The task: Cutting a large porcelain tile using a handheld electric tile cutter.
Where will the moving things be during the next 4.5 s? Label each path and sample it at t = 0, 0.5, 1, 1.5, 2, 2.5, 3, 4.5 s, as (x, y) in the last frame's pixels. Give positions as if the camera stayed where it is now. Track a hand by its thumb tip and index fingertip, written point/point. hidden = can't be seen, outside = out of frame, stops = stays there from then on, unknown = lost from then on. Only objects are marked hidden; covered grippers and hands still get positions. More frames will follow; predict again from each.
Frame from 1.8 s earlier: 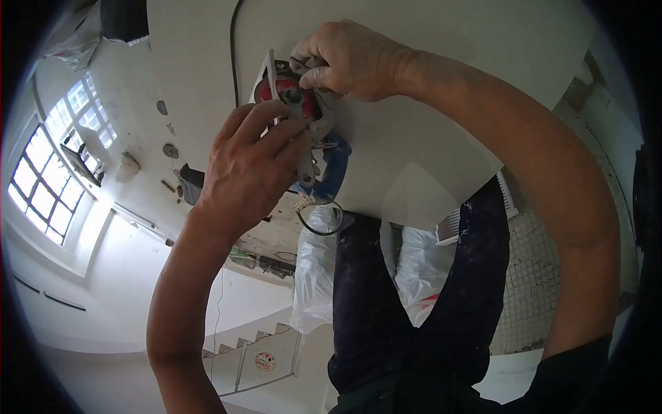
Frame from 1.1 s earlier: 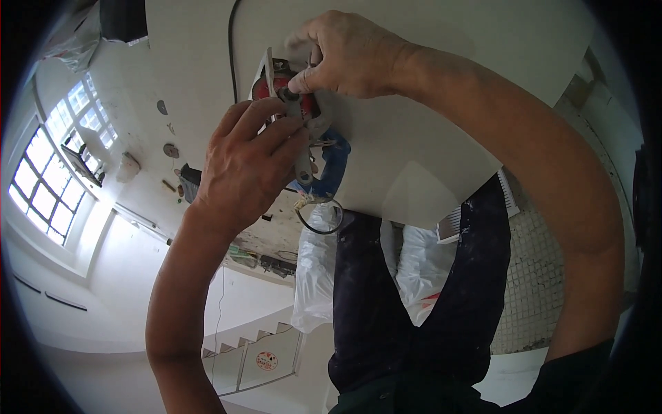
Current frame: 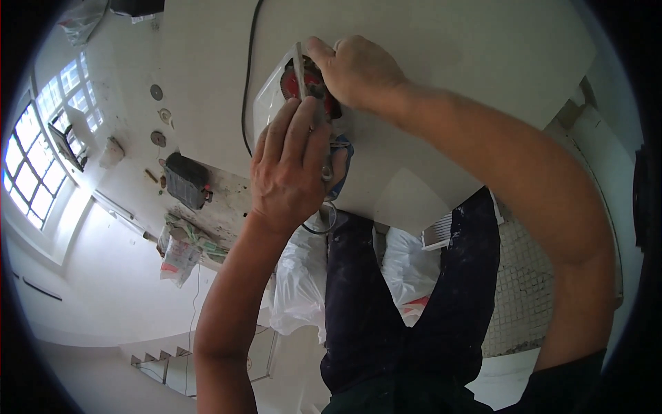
blue and grey electric tile cutter: (316, 122) (319, 126) (278, 130) (278, 130) (278, 130) (278, 130) (278, 130) (265, 274)
flat metal spanner: (323, 147) (323, 145) (319, 160) (302, 238) (218, 166) (163, 166) (137, 166) hidden
metal T-handle socket wrench: (337, 45) (327, 54) (408, 83) (304, 130) (239, 167) (202, 176) (182, 182) hidden
left hand: (336, 150)/(324, 124) (336, 147)/(327, 125) (337, 150)/(335, 146) (442, 220)/(459, 192) (313, 253)/(282, 238) (345, 244)/(334, 228) (346, 243)/(338, 230) (360, 241)/(345, 229)
right hand: (305, 68)/(333, 73) (313, 63)/(335, 69) (402, 55)/(398, 71) (474, 132)/(439, 120) (216, 183)/(222, 182) (177, 180)/(182, 168) (368, 206)/(375, 201) (450, 230)/(445, 202)

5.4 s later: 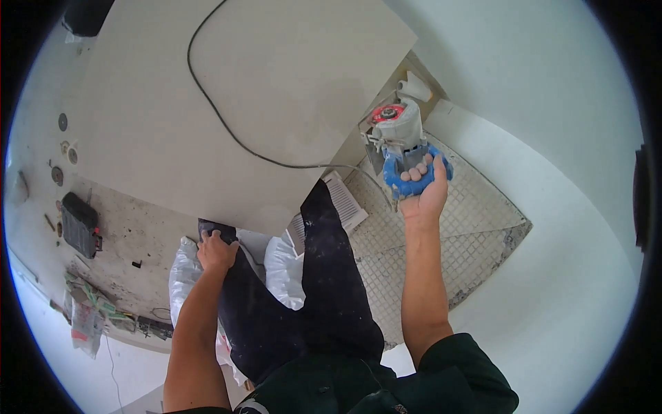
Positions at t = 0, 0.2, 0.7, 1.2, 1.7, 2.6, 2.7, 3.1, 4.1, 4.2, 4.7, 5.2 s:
blue and grey electric tile cutter: (401, 137) (398, 144) (398, 151) (411, 138) (437, 89) (424, 61) (423, 62) (423, 66) (429, 70) (430, 70) (436, 72) (431, 75)
left hand: (236, 246)/(218, 233) (238, 246)/(220, 233) (237, 247)/(219, 234) (284, 187)/(288, 165) (279, 158)/(281, 146) (274, 113)/(278, 68) (275, 114)/(278, 69) (281, 116)/(284, 71) (287, 115)/(291, 71) (287, 117)/(291, 71) (292, 116)/(297, 73) (298, 93)/(302, 67)
right hand: (436, 156)/(426, 159) (436, 157)/(427, 161) (434, 163)/(424, 171) (446, 152)/(435, 158) (459, 108)/(454, 115) (441, 80)/(438, 86) (441, 80)/(438, 87) (442, 83)/(439, 89) (447, 88)/(444, 95) (447, 90)/(444, 96) (451, 92)/(447, 97) (458, 89)/(453, 92)

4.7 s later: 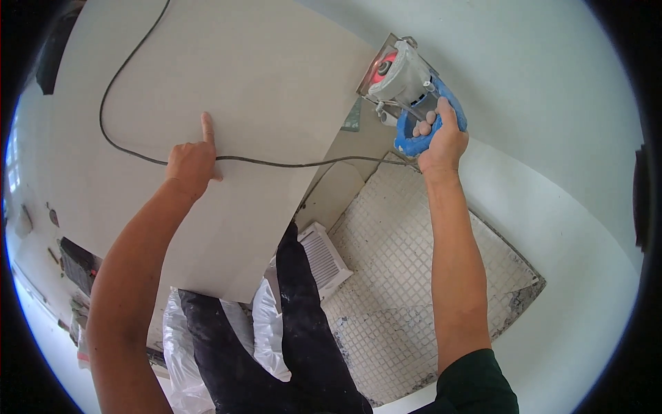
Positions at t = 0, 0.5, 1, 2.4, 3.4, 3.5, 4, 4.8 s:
blue and grey electric tile cutter: (411, 86) (410, 88) (408, 64) (405, 48) (404, 46) stops
left hand: (212, 179)/(202, 117) (208, 149)/(204, 108) (204, 128)/(197, 89) (185, 144)/(174, 79) (181, 139)/(176, 80) (181, 140)/(176, 80) (179, 139)/(176, 81) (180, 128)/(178, 69)
right hand: (441, 99)/(435, 106) (450, 89)/(444, 93) (447, 75)/(441, 84) (441, 63)/(435, 74) (439, 63)/(433, 72) stops

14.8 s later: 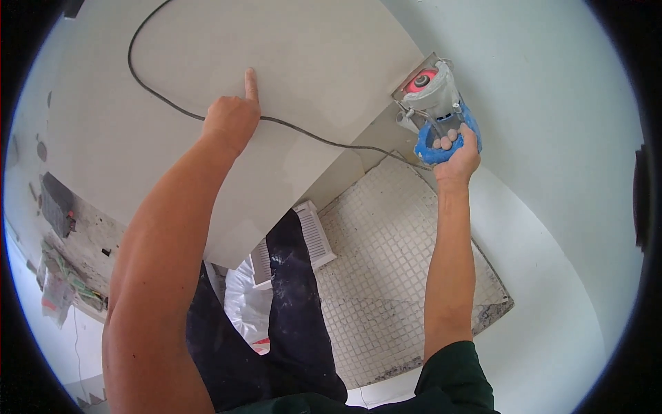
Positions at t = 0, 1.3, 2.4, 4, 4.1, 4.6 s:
left hand: (238, 130)/(245, 74) (245, 120)/(257, 64) (245, 100)/(264, 58) (256, 106)/(275, 47) (256, 104)/(276, 47) (261, 101)/(280, 41)

